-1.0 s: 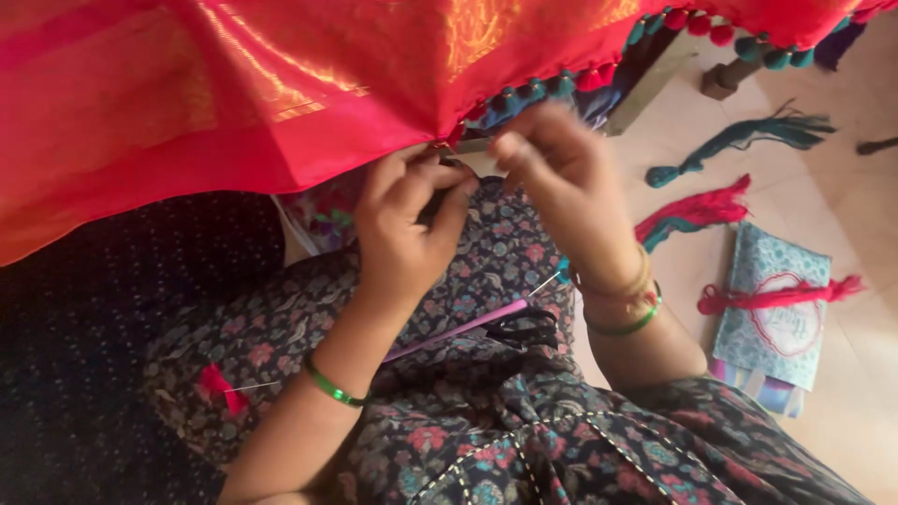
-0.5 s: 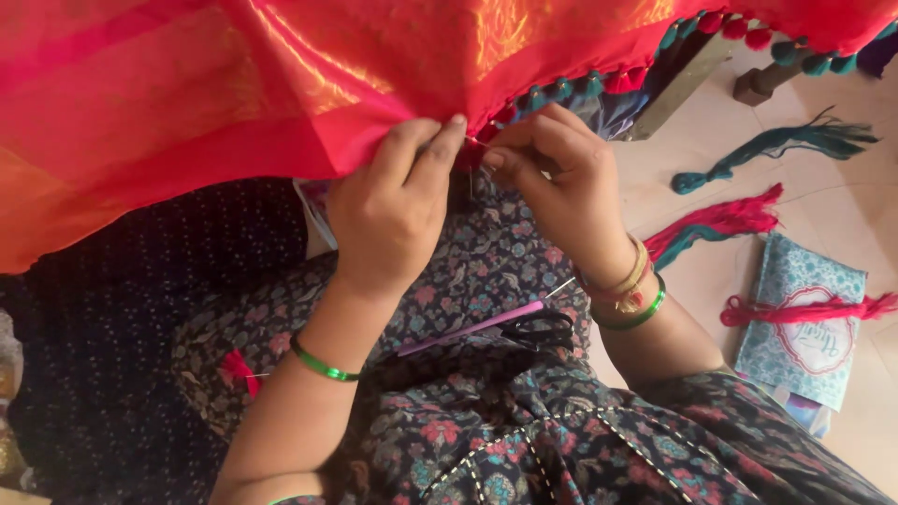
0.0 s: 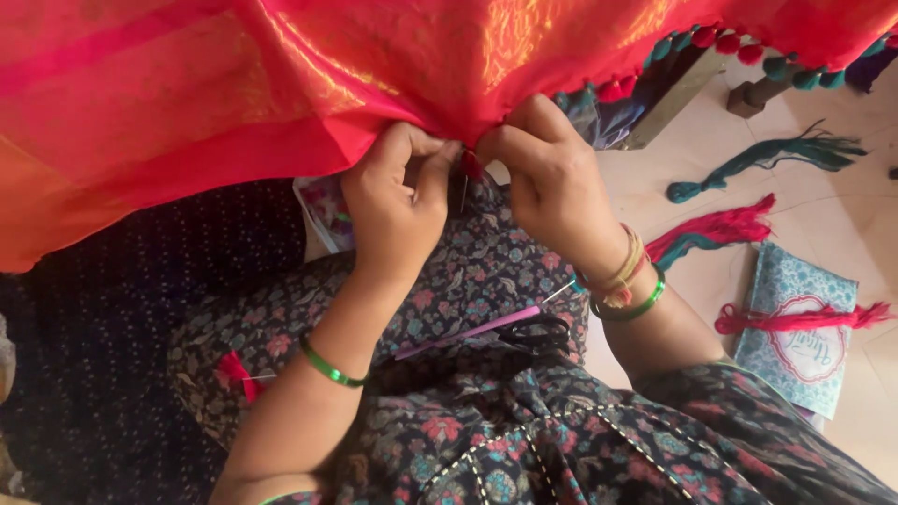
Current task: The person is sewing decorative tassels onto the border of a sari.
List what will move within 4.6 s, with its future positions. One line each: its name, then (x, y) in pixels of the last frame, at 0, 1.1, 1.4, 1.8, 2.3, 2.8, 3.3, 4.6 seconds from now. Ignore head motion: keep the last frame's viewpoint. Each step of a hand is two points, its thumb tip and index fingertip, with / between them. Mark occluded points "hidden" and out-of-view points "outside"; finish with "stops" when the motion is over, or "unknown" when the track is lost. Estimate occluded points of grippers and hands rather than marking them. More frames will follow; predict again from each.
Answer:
red and gold sari: (407, 77) (394, 86) (390, 88) (390, 82) (404, 80) (392, 83) (394, 80) (365, 83)
black-handled scissors: (521, 335) (521, 335) (521, 335) (521, 335) (521, 335) (521, 335) (521, 335) (565, 213)
small red tassel with tying thread: (471, 164) hidden hidden hidden (472, 169) (462, 175) (459, 147) (421, 137)
left hand: (452, 145)/(441, 155) (453, 161)/(451, 162) (448, 161)/(439, 160) (462, 165)/(452, 163) (461, 161)/(446, 168) (433, 151)/(428, 156) (461, 169)/(454, 170) (410, 153)/(409, 155)
right hand: (520, 164)/(485, 157) (471, 154)/(469, 119) (473, 165)/(452, 146) (487, 152)/(479, 141) (510, 148)/(516, 142) (498, 150)/(510, 147) (509, 299)/(500, 294) (596, 277)/(610, 263)

